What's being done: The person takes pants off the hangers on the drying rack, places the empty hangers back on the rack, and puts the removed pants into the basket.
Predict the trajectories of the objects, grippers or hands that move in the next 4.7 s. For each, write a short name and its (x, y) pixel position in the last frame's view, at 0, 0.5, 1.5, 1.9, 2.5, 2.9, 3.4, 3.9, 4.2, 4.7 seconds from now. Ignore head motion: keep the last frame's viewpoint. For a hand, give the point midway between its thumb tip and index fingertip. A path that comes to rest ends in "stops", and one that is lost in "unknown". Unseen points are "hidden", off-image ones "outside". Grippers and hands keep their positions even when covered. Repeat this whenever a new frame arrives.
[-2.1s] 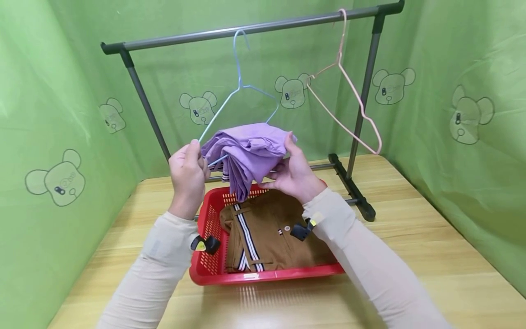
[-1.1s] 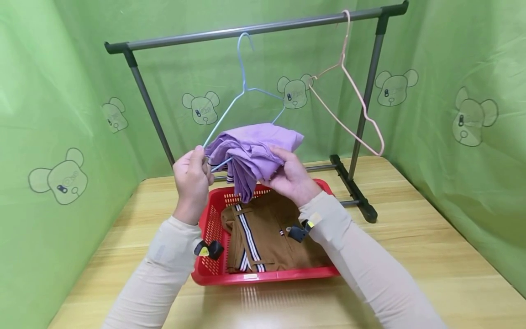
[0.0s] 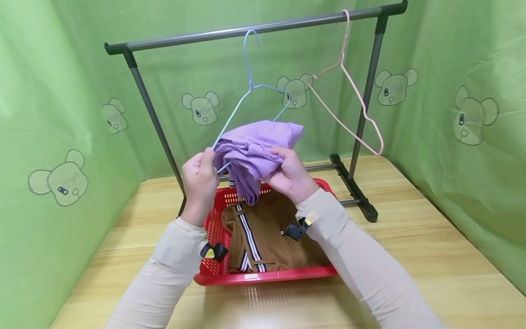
purple pants: (256, 151) (255, 149) (254, 141) (255, 139) (259, 135) (261, 132) (262, 131) (262, 132) (264, 132) (273, 135)
light blue wire hanger: (251, 90) (256, 95) (246, 97) (241, 98) (239, 100) (237, 102) (233, 109) (228, 112) (227, 114) (221, 116)
left hand: (223, 160) (228, 163) (224, 165) (219, 164) (218, 163) (217, 164) (214, 168) (212, 168) stops
right hand: (277, 147) (275, 144) (276, 138) (280, 136) (284, 134) (286, 133) (288, 133) (289, 134) (291, 134) (300, 134)

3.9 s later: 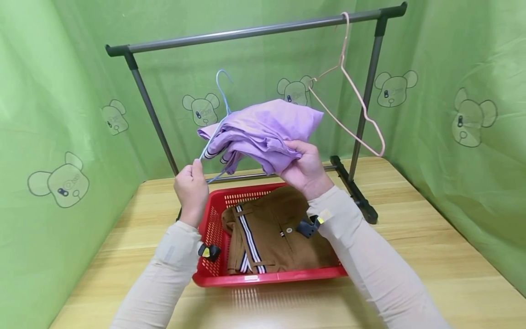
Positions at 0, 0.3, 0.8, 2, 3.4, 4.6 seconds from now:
purple pants: (262, 133) (264, 133) (274, 137) (254, 166) (245, 191) hidden
light blue wire hanger: (228, 113) (228, 115) (222, 118) (209, 114) stops
left hand: (212, 169) (212, 169) (210, 172) (200, 170) stops
right hand: (290, 136) (291, 135) (300, 135) (281, 159) (276, 177) unknown

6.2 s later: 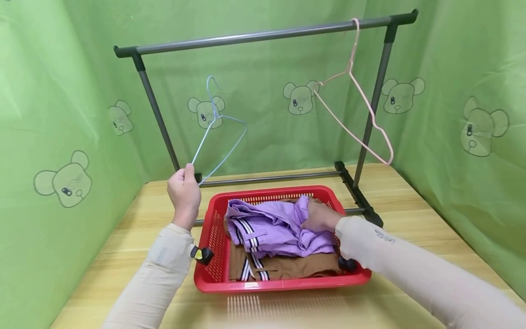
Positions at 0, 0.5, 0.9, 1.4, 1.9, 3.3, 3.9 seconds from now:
light blue wire hanger: (216, 118) (218, 120) (215, 119) (214, 116) (212, 106) (198, 81) (204, 85)
left hand: (205, 174) (207, 175) (206, 174) (204, 172) (204, 168) (193, 155) (199, 146)
right hand: (316, 214) (318, 214) (320, 212) (316, 204) (316, 204) (343, 197) (350, 198)

